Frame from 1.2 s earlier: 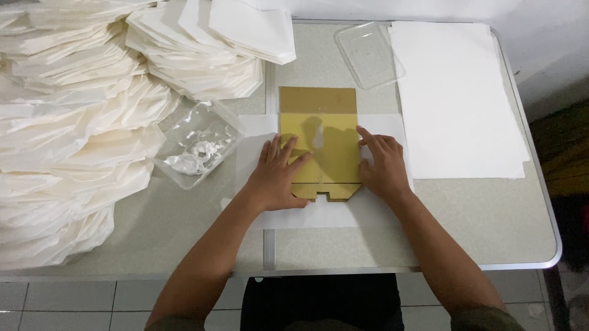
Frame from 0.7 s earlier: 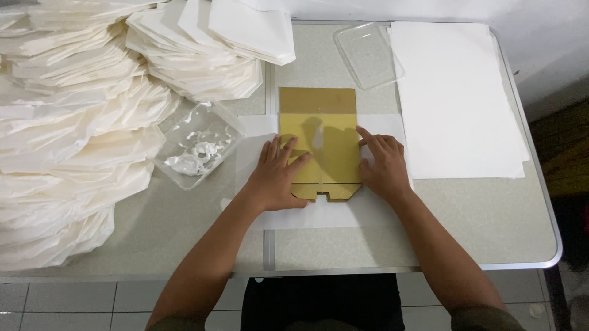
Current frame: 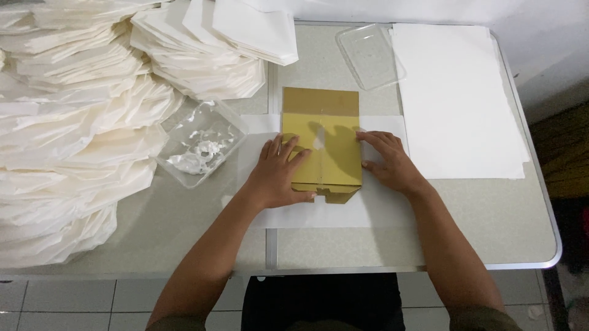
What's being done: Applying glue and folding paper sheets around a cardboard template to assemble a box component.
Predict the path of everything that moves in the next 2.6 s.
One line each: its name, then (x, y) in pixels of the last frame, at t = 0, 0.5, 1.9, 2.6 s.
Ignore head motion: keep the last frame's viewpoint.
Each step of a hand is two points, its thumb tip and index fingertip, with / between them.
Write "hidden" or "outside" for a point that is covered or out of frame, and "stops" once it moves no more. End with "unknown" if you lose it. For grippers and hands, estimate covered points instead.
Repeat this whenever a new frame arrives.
left hand: (314, 198)/(308, 154) (315, 198)/(302, 128) (299, 201)/(281, 129) (303, 201)/(295, 150)
right hand: (368, 163)/(356, 134) (368, 147)/(358, 132) (370, 93)/(382, 68) (359, 139)/(365, 105)

